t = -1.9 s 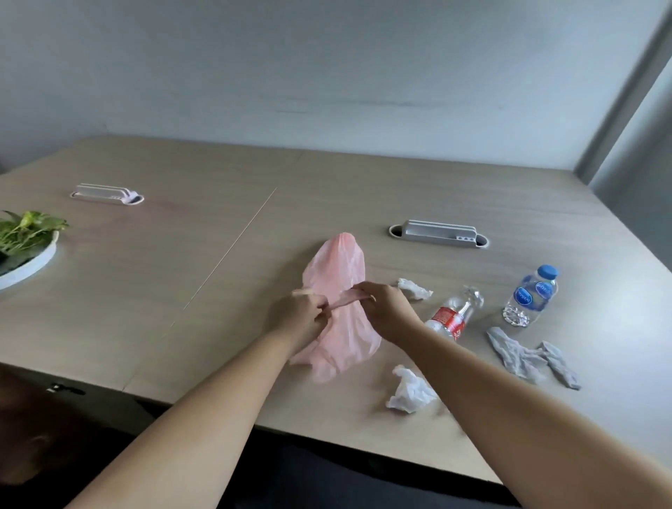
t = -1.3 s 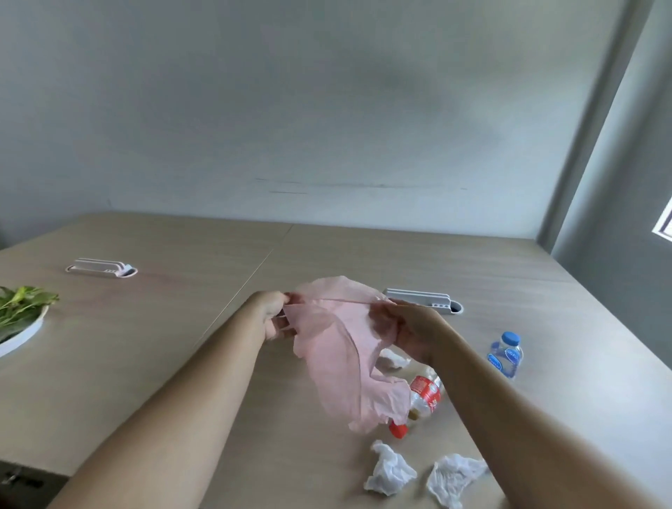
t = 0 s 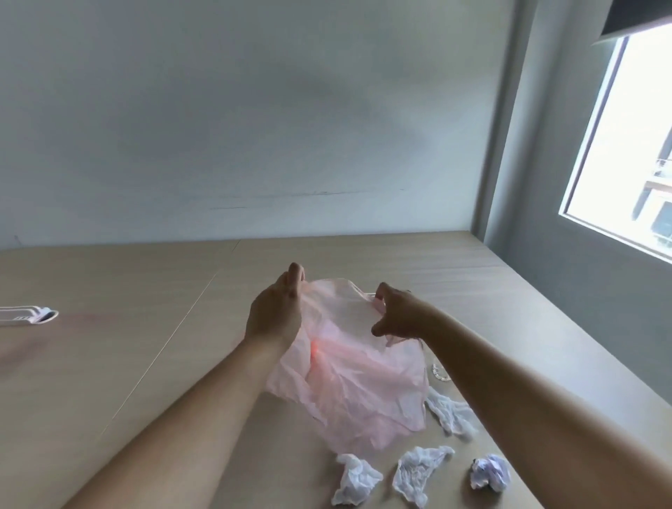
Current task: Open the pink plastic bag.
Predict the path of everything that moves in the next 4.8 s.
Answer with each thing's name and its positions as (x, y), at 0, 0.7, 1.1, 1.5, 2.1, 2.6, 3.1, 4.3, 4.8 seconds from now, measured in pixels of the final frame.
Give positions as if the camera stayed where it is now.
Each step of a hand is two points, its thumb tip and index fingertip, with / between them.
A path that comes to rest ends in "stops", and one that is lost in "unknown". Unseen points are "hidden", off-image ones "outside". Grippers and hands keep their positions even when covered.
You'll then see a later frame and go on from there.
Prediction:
pink plastic bag: (352, 365) (325, 386) (339, 418) (328, 407) (350, 388) (323, 410) (358, 408) (347, 419) (347, 394)
left hand: (287, 290)/(296, 277) (235, 342)/(255, 307) (351, 363)/(329, 347) (307, 284)/(303, 289) (260, 297)/(260, 300) (324, 373)/(319, 326) (333, 294)/(329, 302) (359, 376)/(349, 320) (320, 277)/(320, 281)
right hand: (373, 332)/(378, 302) (385, 336)/(387, 347) (354, 301)/(358, 332) (352, 341)/(387, 320) (403, 316)/(396, 334) (386, 318)/(394, 335) (394, 351)/(410, 297) (385, 311)/(390, 333) (392, 352)/(406, 322)

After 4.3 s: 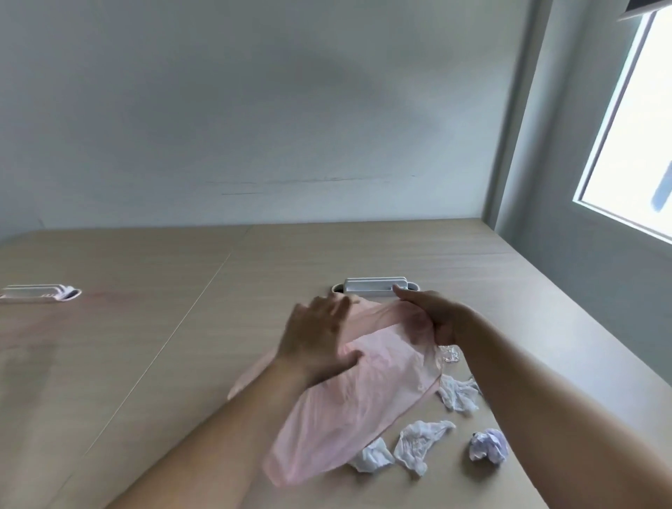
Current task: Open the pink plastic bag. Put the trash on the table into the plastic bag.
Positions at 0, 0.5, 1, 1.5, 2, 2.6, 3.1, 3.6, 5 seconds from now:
pink plastic bag: (352, 388) (352, 366) (340, 379) (356, 408) (332, 367) (304, 334) (290, 350) (292, 359) (309, 350)
red-label cola bottle: (389, 363) (389, 363) (389, 363) (389, 363) (389, 363) (389, 363) (389, 363) (389, 363) (383, 310)
crumpled white tissue wad: (372, 455) (372, 455) (372, 455) (372, 455) (372, 455) (372, 455) (372, 455) (397, 437) hidden
left hand: (363, 348)/(355, 296) (328, 255)/(328, 259) (265, 295)/(270, 302) (326, 335)/(355, 325) (298, 281)/(305, 263) (231, 297)/(237, 253) (254, 318)/(244, 282) (266, 331)/(260, 306) (292, 311)/(289, 287)
right hand: (390, 290)/(395, 310) (396, 327)/(410, 300) (401, 317)/(404, 324) (370, 295)/(376, 305) (349, 318)/(364, 261) (362, 295)/(376, 258) (354, 432)/(370, 388) (397, 423)/(393, 429) (389, 336)/(392, 319)

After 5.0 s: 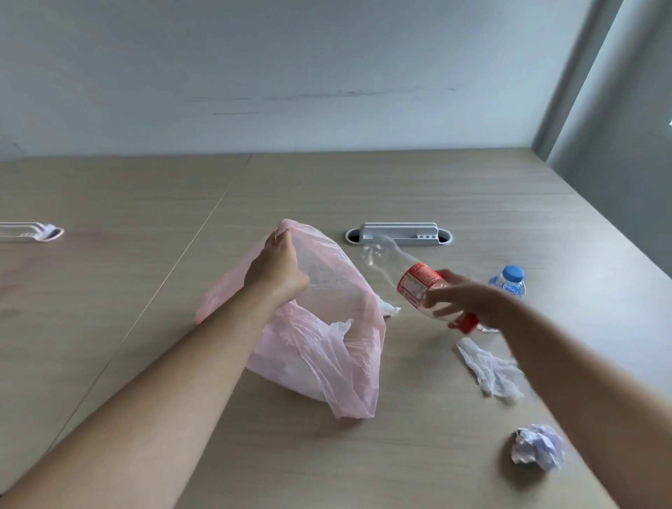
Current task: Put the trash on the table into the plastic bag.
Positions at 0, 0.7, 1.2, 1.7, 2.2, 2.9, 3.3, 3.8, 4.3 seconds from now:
pink plastic bag: (315, 323) (314, 318) (317, 321) (327, 320) (381, 324) (402, 337) (402, 344) (401, 347) (410, 347)
red-label cola bottle: (418, 281) (313, 321) stops
small blue-capped water bottle: (505, 294) (505, 294) (505, 294) (505, 294) (505, 294) (515, 295) (485, 311) (428, 328) (428, 328)
small crumpled white tissue: (387, 309) (387, 309) (388, 304) (423, 295) hidden hidden hidden hidden hidden
left hand: (293, 274)/(288, 242) (300, 281)/(296, 248) (295, 287)/(292, 257) (337, 281)/(335, 251) (398, 267)/(400, 241) (403, 277)/(401, 226) (403, 287)/(414, 235) (418, 301)/(429, 242) (440, 323)/(444, 269)
right hand: (420, 309)/(423, 283) (332, 338)/(328, 318) (384, 335)/(379, 319) (432, 280)/(431, 293) (475, 275)/(446, 267) (529, 267)/(516, 259) (500, 283)/(498, 286) (463, 355)/(447, 344) (482, 376)/(491, 347)

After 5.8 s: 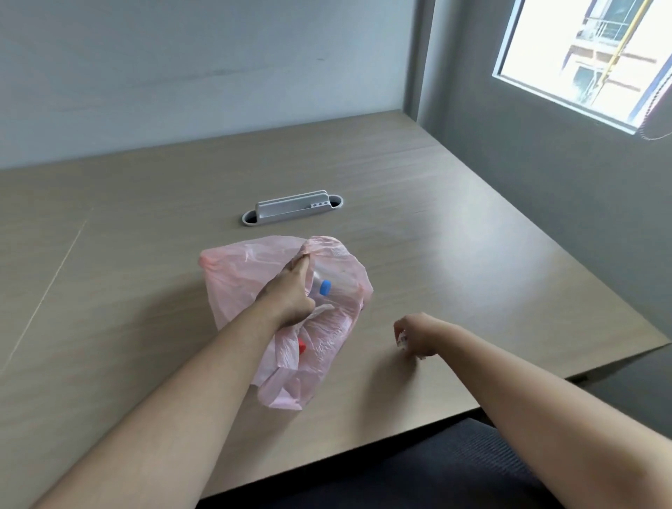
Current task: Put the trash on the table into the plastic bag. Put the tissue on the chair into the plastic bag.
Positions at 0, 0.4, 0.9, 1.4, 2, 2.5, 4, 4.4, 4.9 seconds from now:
pink plastic bag: (294, 317) (289, 311) (284, 312) (297, 236) (320, 227) (331, 296) (323, 303) stops
red-label cola bottle: hidden (277, 318) (277, 318) (287, 302) (303, 279) (306, 318) (298, 347) stops
small blue-capped water bottle: (317, 284) (317, 284) (317, 284) (325, 210) (321, 240) (339, 270) (344, 264) stops
crumpled paper ball: (407, 341) (299, 317) (305, 323) hidden hidden hidden hidden hidden hidden
black mesh office chair: (430, 472) (430, 472) (430, 472) (430, 472) (430, 472) (430, 472) outside outside outside
left hand: (311, 298)/(308, 246) (281, 274)/(278, 229) (265, 277)/(256, 236) (202, 245)/(187, 203) (240, 251)/(216, 185) (272, 313)/(267, 251) outside unknown
right hand: (405, 346)/(398, 345) (301, 330)/(300, 299) (334, 330)/(337, 340) (390, 150)/(378, 165) (406, 167)/(407, 166) (418, 271)/(426, 254) outside outside unknown

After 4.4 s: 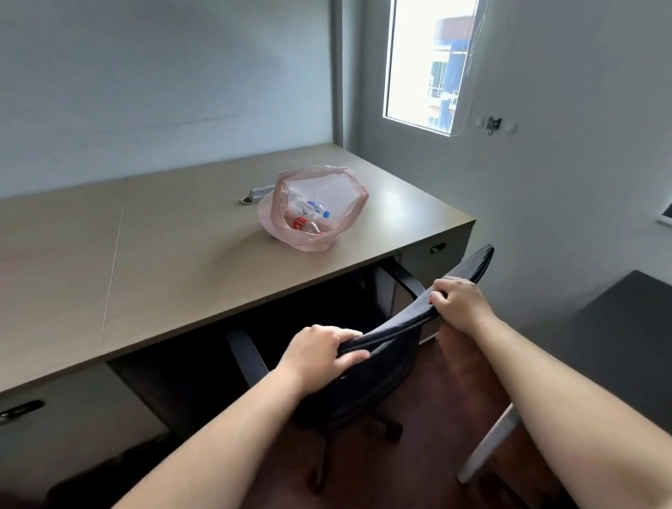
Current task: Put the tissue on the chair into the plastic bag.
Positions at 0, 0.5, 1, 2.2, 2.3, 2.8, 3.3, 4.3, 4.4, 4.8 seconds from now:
black mesh office chair: (388, 352) (439, 359) (471, 380) (471, 380) (471, 380) (471, 380) (471, 380) (474, 350) (469, 353) (441, 348)
small twisted white tissue: hidden hidden (367, 345) (372, 312) (369, 279) (300, 200) hidden hidden hidden hidden
large crumpled white tissue: hidden hidden (353, 371) (353, 368) (347, 334) (309, 254) (317, 186) hidden hidden hidden
left hand: (370, 350)/(364, 330) (457, 415)/(446, 371) (352, 346)/(356, 334) (343, 361)/(350, 365) (334, 330)/(344, 334) (299, 260)/(304, 264) (316, 210)/(320, 202) (490, 264)/(475, 233) (551, 299)/(508, 260) (521, 346)/(501, 317)
right hand: (435, 294)/(439, 306) (516, 301)/(500, 310) (400, 298)/(393, 304) (380, 328)/(373, 322) (376, 291)/(373, 293) (313, 215)/(311, 195) (354, 225)/(343, 220) (517, 217)/(486, 220) (558, 243)/(519, 243) (528, 288)/(505, 278)

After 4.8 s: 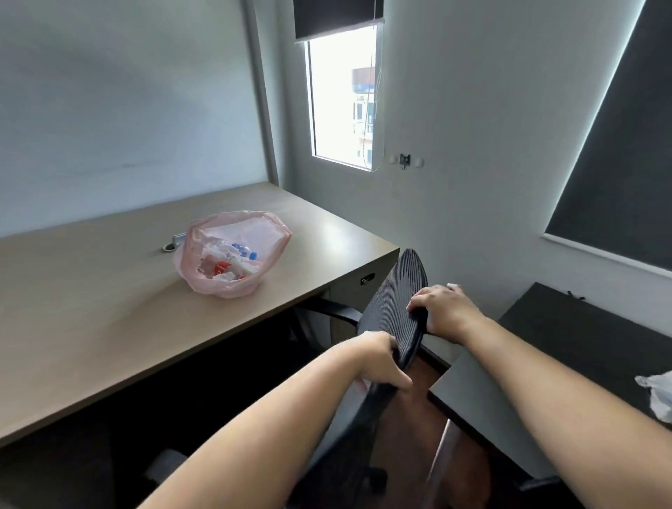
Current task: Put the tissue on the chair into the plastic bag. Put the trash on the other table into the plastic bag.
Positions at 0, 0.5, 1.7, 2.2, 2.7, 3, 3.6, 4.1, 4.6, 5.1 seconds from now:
pink plastic bag: (231, 253) (231, 253) (231, 253) (232, 257) (238, 258) (248, 224) (400, 189) (566, 246) (625, 269) (627, 307)
red-label cola bottle: (223, 269) (223, 269) (223, 269) (223, 269) (222, 258) (225, 237) hidden hidden (577, 274) (594, 304)
small blue-capped water bottle: (242, 251) (242, 251) (242, 251) (242, 251) (243, 253) (252, 238) (408, 210) (576, 282) (618, 288) (636, 309)
black mesh office chair: (373, 383) (308, 397) (251, 363) (306, 322) (306, 322) (306, 322) (306, 322) hidden hidden hidden
left hand: (408, 384)/(395, 353) (271, 396)/(296, 365) (222, 294)/(210, 310) (203, 259)/(199, 246) (191, 250)/(188, 226) (201, 216)/(199, 194) (347, 175)/(353, 141) (503, 214)/(526, 183) (573, 241)/(599, 213) (602, 286)/(625, 258)
right hand: (421, 318)/(403, 310) (333, 351)/(335, 325) (260, 295)/(261, 292) (272, 231)/(267, 229) (277, 229)/(271, 216) (281, 202)/(277, 188) (454, 178)/(467, 156) (669, 238)/outside outside outside

